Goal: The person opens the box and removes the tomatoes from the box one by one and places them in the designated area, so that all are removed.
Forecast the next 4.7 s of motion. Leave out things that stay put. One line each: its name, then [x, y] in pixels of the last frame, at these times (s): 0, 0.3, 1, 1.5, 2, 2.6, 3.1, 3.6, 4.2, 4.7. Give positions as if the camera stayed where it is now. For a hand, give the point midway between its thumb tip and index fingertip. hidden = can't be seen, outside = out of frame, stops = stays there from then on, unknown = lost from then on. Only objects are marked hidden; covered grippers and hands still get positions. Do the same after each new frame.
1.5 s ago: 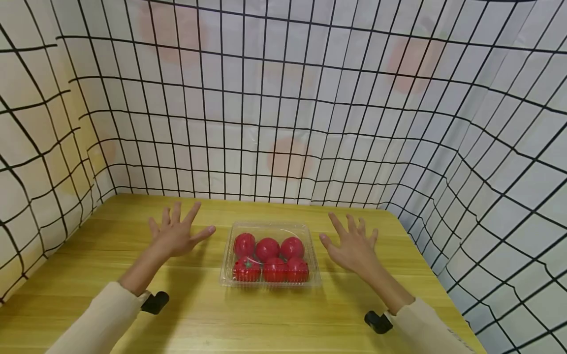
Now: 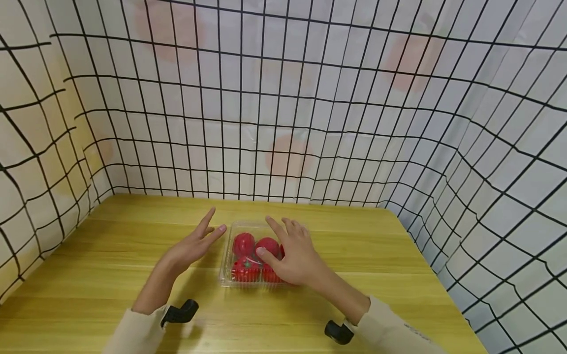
left hand: [224, 216] [227, 219] [226, 227] [228, 234] [228, 238] stops
right hand: [267, 232] [258, 238] [245, 254] [244, 260] stops

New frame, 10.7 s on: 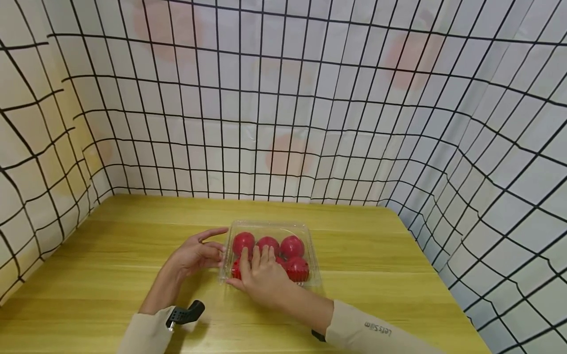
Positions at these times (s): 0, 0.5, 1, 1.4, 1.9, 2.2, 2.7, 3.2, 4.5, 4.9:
right hand: [240, 266] [243, 266] [241, 266] [243, 266] [247, 272] [255, 273] [258, 272] [263, 272] [311, 227] [317, 218]

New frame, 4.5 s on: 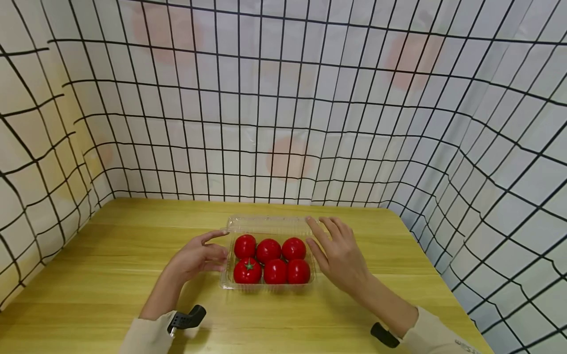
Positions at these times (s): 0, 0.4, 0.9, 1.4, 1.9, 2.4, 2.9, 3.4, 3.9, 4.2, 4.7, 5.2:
clear plastic clamshell box: [271, 253] [271, 250] [271, 245] [270, 243] [271, 241] [270, 241] [270, 241] [270, 242] [271, 246] stops
right hand: [311, 230] [317, 220] [322, 205] [320, 203] [315, 206] [312, 209] [311, 211] [311, 215] [311, 219] [310, 220] [311, 220] [313, 211]

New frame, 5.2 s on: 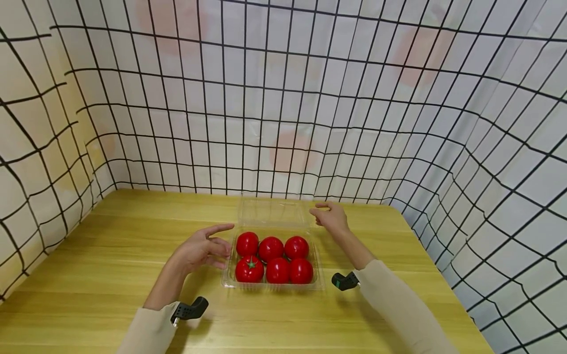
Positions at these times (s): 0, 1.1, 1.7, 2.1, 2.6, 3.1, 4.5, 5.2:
right hand: [316, 207] [281, 211] [267, 223] [258, 229] [256, 235] [253, 239] stops

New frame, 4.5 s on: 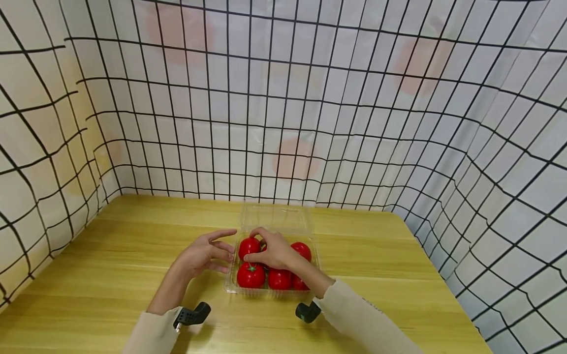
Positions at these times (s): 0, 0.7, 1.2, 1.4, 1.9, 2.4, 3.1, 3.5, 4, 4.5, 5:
red tomato: [250, 250] [251, 246] [255, 239] [258, 237] [264, 235] [269, 233] [278, 231] [282, 230] [290, 230] [301, 228] [312, 227]
right hand: [252, 247] [252, 243] [257, 235] [260, 232] [264, 231] [269, 228] [274, 227] [279, 224] [287, 227] [298, 225] [308, 223]

